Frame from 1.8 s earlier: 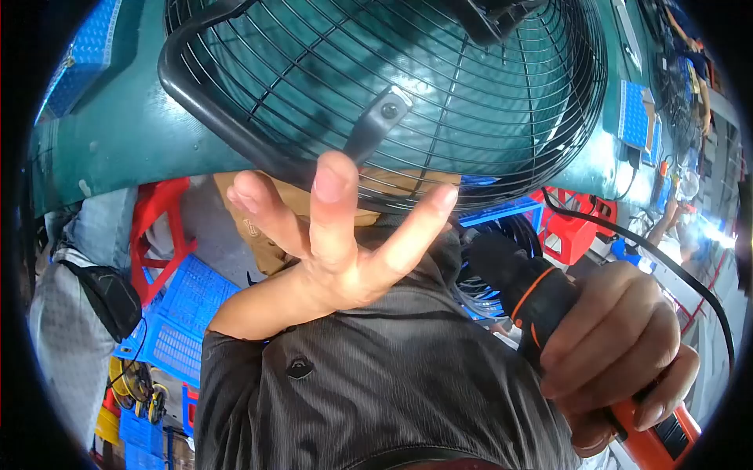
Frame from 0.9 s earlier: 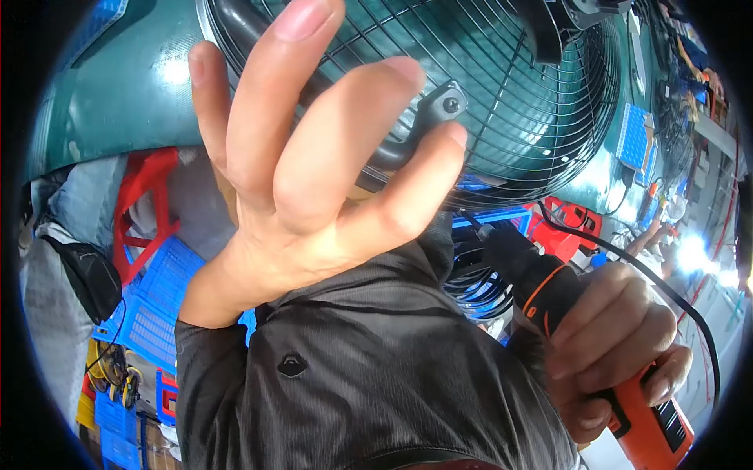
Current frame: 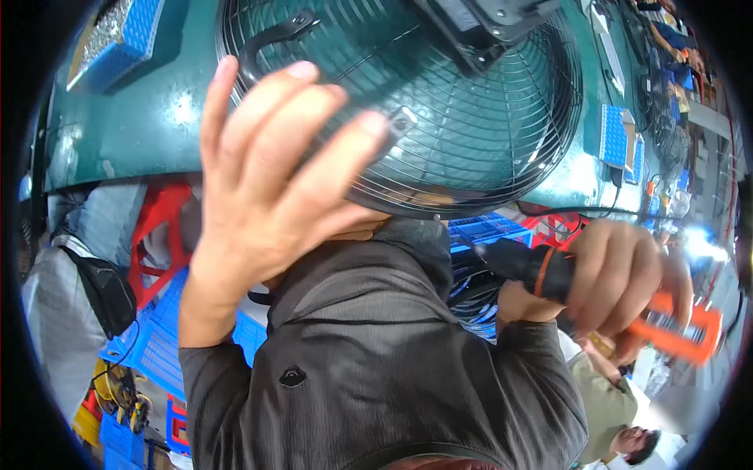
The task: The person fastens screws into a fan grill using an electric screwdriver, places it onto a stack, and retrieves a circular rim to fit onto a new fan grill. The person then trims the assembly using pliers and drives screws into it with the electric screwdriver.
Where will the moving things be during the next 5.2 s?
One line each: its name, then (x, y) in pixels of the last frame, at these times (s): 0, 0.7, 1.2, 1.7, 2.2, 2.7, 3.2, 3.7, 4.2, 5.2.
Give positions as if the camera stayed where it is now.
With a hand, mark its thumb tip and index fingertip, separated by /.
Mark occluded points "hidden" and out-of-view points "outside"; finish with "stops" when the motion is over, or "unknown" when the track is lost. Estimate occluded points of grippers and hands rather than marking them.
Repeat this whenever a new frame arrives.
black wire fan grill with motor and handle: (424, 65) (459, 41) stops
orange and black electric screwdriver: (600, 291) (642, 272) (641, 244) (640, 245) (627, 240) (633, 253) (631, 249) (632, 254) (644, 312) (630, 330)
small silver screw: hidden hidden hidden hidden hidden hidden hidden hidden (429, 279) (515, 315)
left hand: (367, 204)/(372, 120) (443, 213)/(478, 180) (466, 229)/(514, 195) unknown
right hand: (619, 355)/(668, 332) (644, 245)/(656, 243) (638, 217)/(651, 219) (639, 219)/(651, 220) (618, 206)/(641, 215) (627, 217)/(648, 221) (622, 213)/(643, 213) (625, 216)/(646, 219) (639, 317)/(650, 281) (627, 343)/(637, 308)

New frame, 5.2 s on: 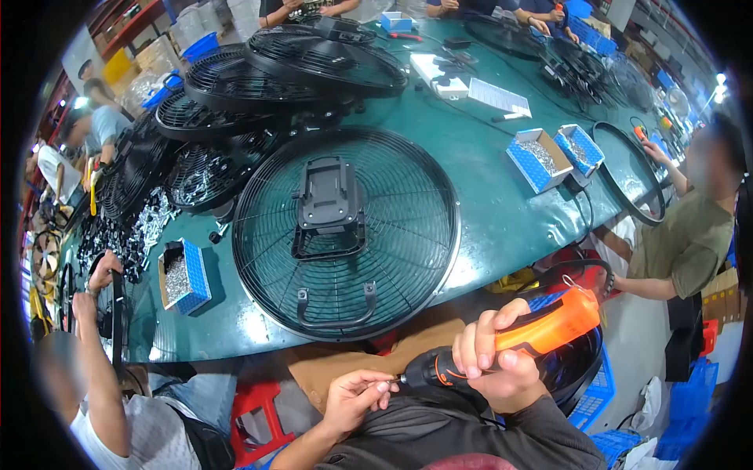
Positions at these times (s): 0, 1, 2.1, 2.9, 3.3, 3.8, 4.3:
black wire fan grill with motor and handle: (346, 230) (346, 230) (311, 265) (276, 260) (334, 231) (351, 228) (351, 228)
orange and black electric screwdriver: (508, 344) (366, 360) (280, 350) (441, 276) (479, 290) (501, 204) (572, 258)
small silver screw: (397, 380) (314, 345) hidden hidden hidden hidden hidden
left hand: (382, 386)/(389, 379) (340, 356)/(290, 338) (319, 343)/(281, 312) (235, 320)/(216, 302) (253, 263)/(232, 243) (289, 329)/(238, 309) (181, 284)/(177, 278)
right hand: (510, 358)/(503, 321) (377, 402)/(379, 354) (276, 388)/(251, 350) (438, 271)/(436, 231) (459, 309)/(461, 288) (481, 199)/(481, 191) (534, 246)/(558, 229)

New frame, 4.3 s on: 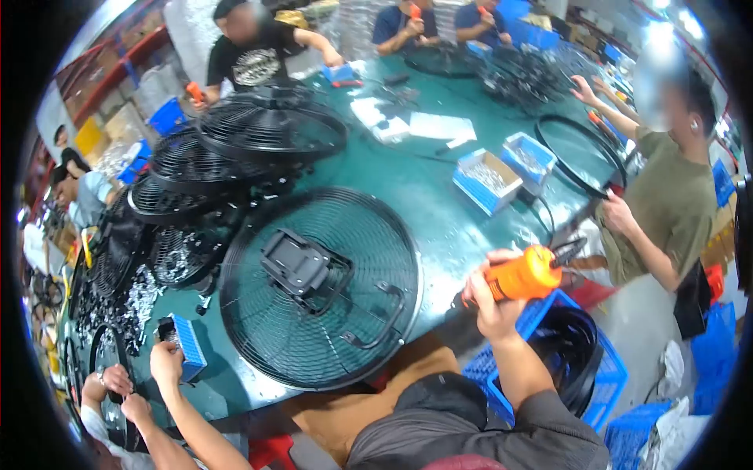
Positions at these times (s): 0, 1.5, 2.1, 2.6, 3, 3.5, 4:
orange and black electric screwdriver: (515, 280) (304, 447) outside (295, 439) (320, 415) (404, 400) (390, 396)
small silver screw: hidden (342, 425) (321, 438) (323, 428) (329, 424) (305, 413) (276, 387)
left hand: (177, 354)/(173, 349) (340, 428)/(340, 419) (334, 433)/(336, 423) (339, 427)/(340, 417) (344, 426)/(344, 417) (331, 421)/(323, 410) (303, 392)/(257, 373)
right hand: (473, 277)/(495, 256) (393, 429)/(391, 375) (391, 427)/(389, 373) (406, 405)/(392, 362) (400, 404)/(400, 353) (332, 424)/(327, 371) (270, 428)/(248, 387)

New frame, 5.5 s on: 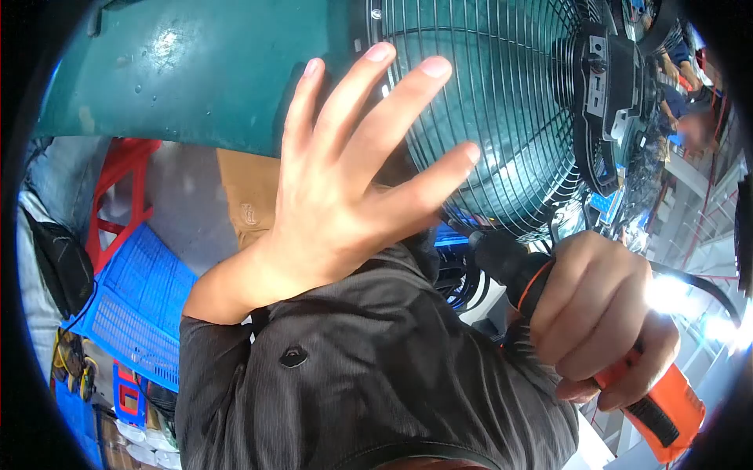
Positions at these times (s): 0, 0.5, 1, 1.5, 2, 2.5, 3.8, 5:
black wire fan grill with motor and handle: (515, 108) (540, 88) (571, 129) (720, 157) (671, 236) (608, 247) hidden hidden
orange and black electric screwdriver: (582, 329) (656, 296) (589, 179) stops
left hand: (411, 210)/(465, 149) (402, 243)/(440, 234) (561, 281)/(596, 270) unknown
right hand: (550, 396)/(599, 411) (676, 325)/(690, 295) (590, 187)/(598, 194) (589, 223)/(613, 228) (586, 221)/(603, 222) (579, 214)/(596, 216) (581, 218)/(593, 219) (539, 132)/(577, 89)

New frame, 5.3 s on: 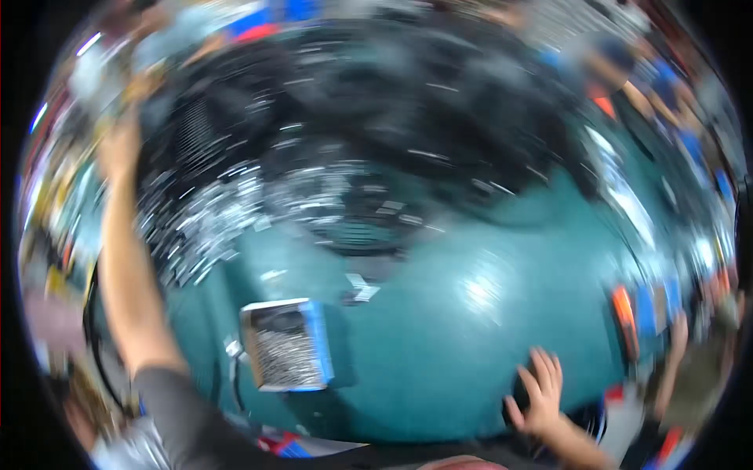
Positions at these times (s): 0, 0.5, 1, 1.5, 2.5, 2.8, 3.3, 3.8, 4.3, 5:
black circular rim: hidden hidden hidden (592, 459) (503, 351) (486, 397) (517, 396) (506, 406) (483, 408) (468, 419)
left hand: (129, 117)/(113, 117) (390, 311)/(400, 261) (534, 438)/(550, 427) (518, 449)/(520, 454) (386, 458)/(400, 450) (398, 453)/(421, 443) (427, 460)/(432, 446) outside outside/(393, 462) (350, 466)/(393, 452)
right hand: (512, 399)/(523, 370) (545, 416)/(568, 402) (582, 459)/(595, 463) outside (597, 379)/(598, 359) (616, 375)/(618, 365) (577, 422)/(556, 421) (555, 439)/(553, 428) (555, 435)/(553, 425) (553, 433)/(551, 422)

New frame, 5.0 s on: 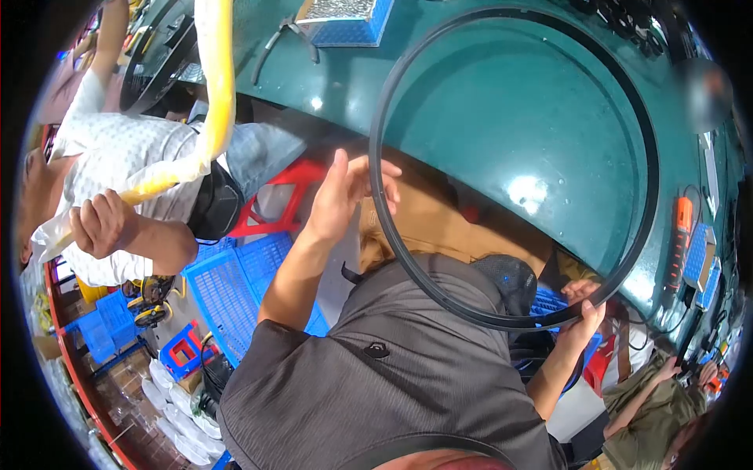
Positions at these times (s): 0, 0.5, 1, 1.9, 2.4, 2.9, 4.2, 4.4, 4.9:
black circular rim: (514, 168) (574, 166) (618, 170) (572, 160) (656, 226) (566, 150) (548, 158) (553, 154) (611, 145)
left hand: (334, 147)/(398, 174) (386, 179)/(391, 155) (368, 94)/(376, 54) (451, 137)/(452, 56) (492, 169)/(464, 81) (483, 254)/(432, 101) (421, 74)/(435, 56) (421, 89)/(425, 56) (442, 291)/(409, 140)
right hand: (586, 301)/(587, 287) (582, 316)/(595, 307) (662, 284)/(656, 265) (586, 319)/(581, 294) (623, 363)/(644, 356) (524, 326)/(527, 318) (650, 257)/(666, 235) (649, 261)/(666, 240) (673, 250)/(692, 231)

